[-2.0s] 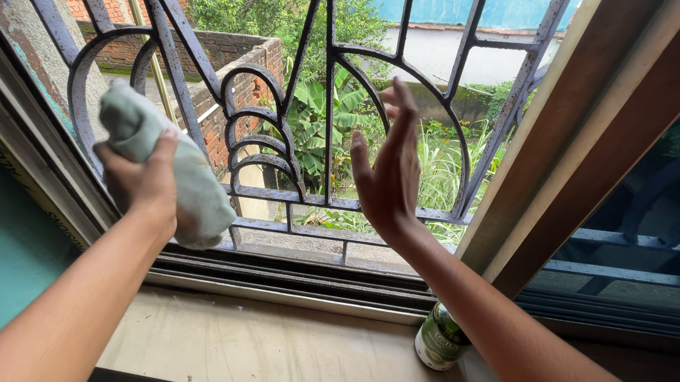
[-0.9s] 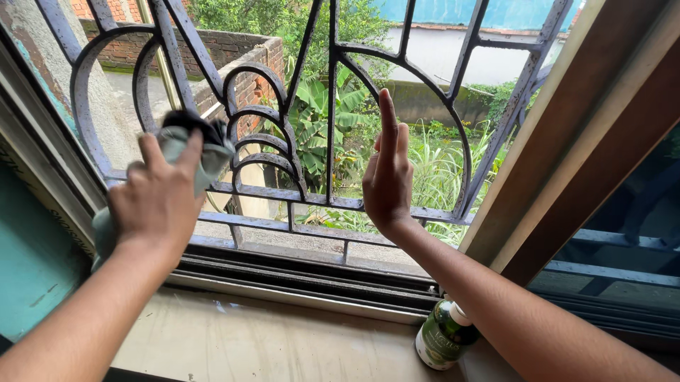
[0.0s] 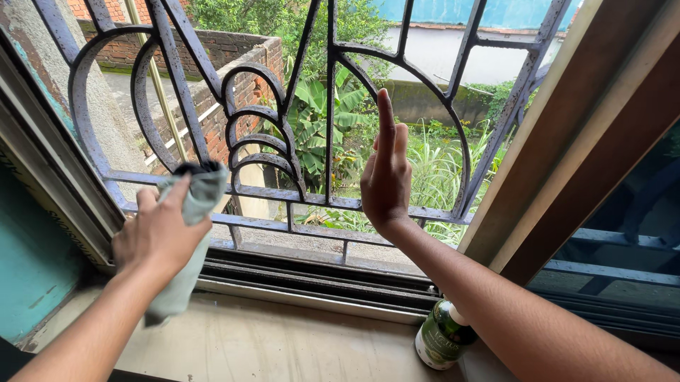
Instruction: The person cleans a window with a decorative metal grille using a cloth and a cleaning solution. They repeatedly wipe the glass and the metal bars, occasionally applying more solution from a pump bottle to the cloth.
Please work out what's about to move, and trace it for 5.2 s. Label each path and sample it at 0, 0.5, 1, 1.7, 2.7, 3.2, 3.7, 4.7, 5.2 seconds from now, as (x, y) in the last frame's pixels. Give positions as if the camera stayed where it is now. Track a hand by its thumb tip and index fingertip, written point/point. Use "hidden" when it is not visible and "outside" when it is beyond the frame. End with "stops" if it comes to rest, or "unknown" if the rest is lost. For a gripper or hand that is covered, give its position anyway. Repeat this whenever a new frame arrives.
pale green cloth: (189, 228) (222, 174) (245, 198) (242, 231) (254, 227) (235, 205) (269, 232) (288, 232) (308, 179)
left hand: (210, 222)/(185, 174) (241, 179)/(202, 123) (252, 207)/(234, 151) (247, 214)/(219, 174) (254, 242)/(277, 197) (234, 193)/(210, 154) (269, 241)/(280, 203) (278, 259)/(292, 220) (302, 199)/(301, 170)

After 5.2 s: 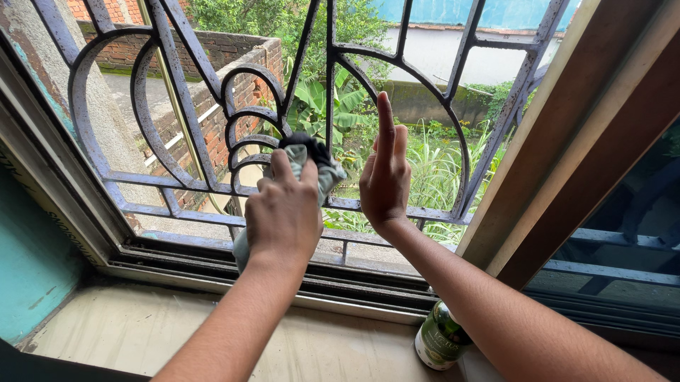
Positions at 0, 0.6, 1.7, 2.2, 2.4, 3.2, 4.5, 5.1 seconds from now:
pale green cloth: (305, 180) (308, 170) (286, 213) (266, 301) (255, 245) (234, 261) (249, 244) (270, 201)
left hand: (300, 200)/(299, 171) (313, 167)/(293, 98) (291, 211)/(259, 143) (266, 262)/(242, 233) (243, 212)/(232, 199) (208, 230)/(234, 230) (255, 237)/(239, 205) (278, 216)/(266, 178)

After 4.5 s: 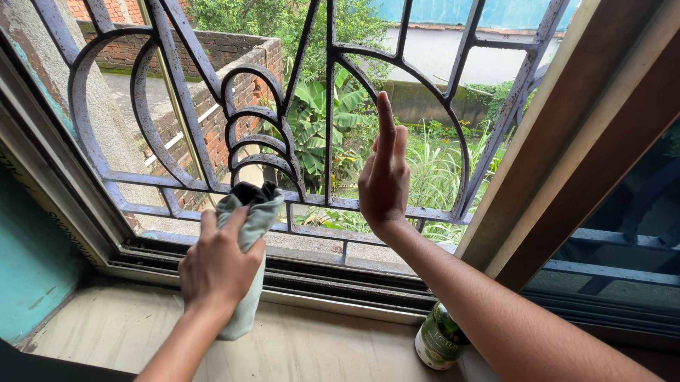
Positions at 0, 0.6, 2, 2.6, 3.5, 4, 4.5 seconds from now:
pale green cloth: (250, 244) (271, 202) (240, 244) (266, 248) (256, 267) (252, 272) (256, 259)
green pump bottle: (441, 338) (441, 338) (441, 338) (441, 338) (454, 321) (411, 332) (420, 334)
left hand: (255, 237)/(239, 205) (278, 216)/(267, 178) (254, 228)/(225, 185) (279, 230)/(253, 188) (270, 244)/(251, 201) (267, 248)/(251, 205) (269, 237)/(250, 194)
right hand: (384, 145)/(389, 101) (383, 148)/(390, 102) (367, 244)/(359, 180) (381, 235)/(359, 196) (446, 339)/(447, 295) (418, 345)/(400, 300) (405, 298)/(399, 259)

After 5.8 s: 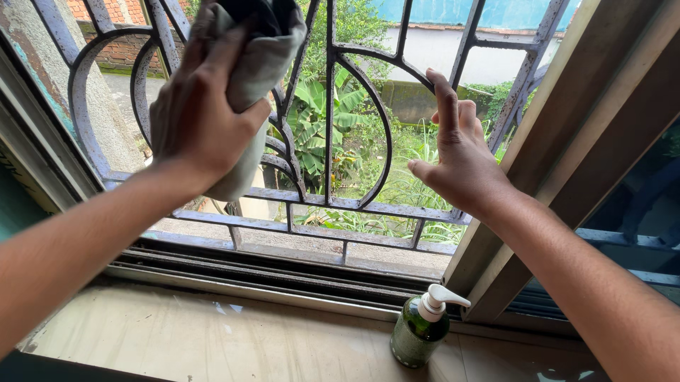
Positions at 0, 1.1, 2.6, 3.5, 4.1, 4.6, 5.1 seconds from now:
pale green cloth: (253, 85) (235, 100) (282, 176) (303, 225) (275, 237) (317, 218) (291, 230)
left hand: (261, 103)/(246, 29) (274, 57)/(268, 61) (290, 176)/(277, 125) (318, 203)/(305, 171) (302, 195)/(301, 193) (323, 199)/(306, 167) (318, 196)/(307, 162)
right hand: (411, 168)/(432, 73) (405, 171)/(433, 72) (404, 172)/(431, 76) (350, 218)/(380, 157) (358, 203)/(380, 178) (364, 227)/(377, 182) (365, 234)/(378, 176)

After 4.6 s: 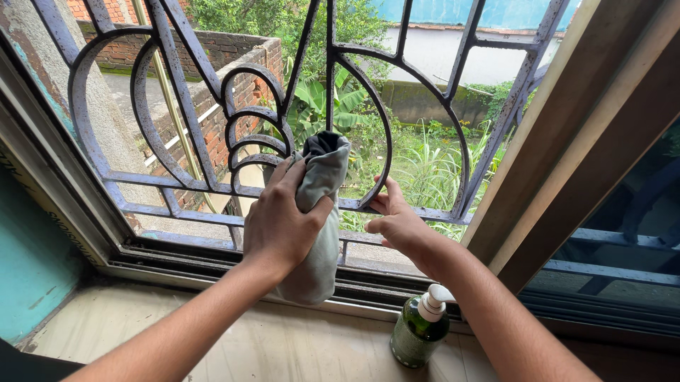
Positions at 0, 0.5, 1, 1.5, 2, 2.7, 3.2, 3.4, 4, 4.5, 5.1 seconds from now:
pale green cloth: (319, 218) (292, 230) (293, 247) (306, 254) (274, 297) (259, 258) (238, 256) (227, 264) (216, 252) (202, 277) (226, 259)
left hand: (325, 198)/(308, 166) (320, 195)/(308, 161) (323, 220)/(306, 207) (322, 211)/(322, 203) (288, 255)/(288, 244) (282, 211)/(282, 212) (265, 216)/(254, 203) (254, 224)/(258, 226) (229, 212)/(205, 190) (227, 232)/(225, 231) (255, 214)/(253, 212)

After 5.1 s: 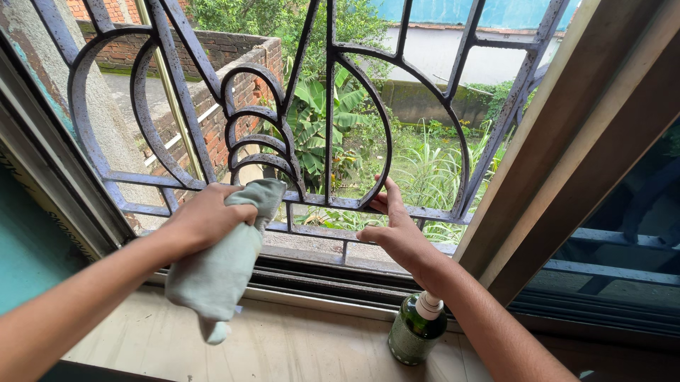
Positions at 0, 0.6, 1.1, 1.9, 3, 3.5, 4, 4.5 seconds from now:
pale green cloth: (223, 260) (239, 268) (305, 240) (357, 293) (432, 243) (429, 244) (404, 242) (367, 254)
green pump bottle: (418, 328) (418, 328) (418, 328) (418, 328) (418, 328) (455, 364) (393, 361) (417, 336)
left hand: (252, 215)/(250, 213) (260, 225)/(260, 218) (314, 222)/(293, 184) (367, 276)/(357, 233) (447, 245)/(454, 198) (436, 251)/(446, 203) (409, 244)/(417, 199) (375, 260)/(380, 210)
right hand: (360, 237)/(378, 175) (365, 234)/(376, 177) (352, 225)/(394, 183) (405, 284)/(401, 267) (459, 181)/(453, 177) (438, 377)/(441, 333) (377, 376)/(376, 358) (436, 296)/(440, 289)

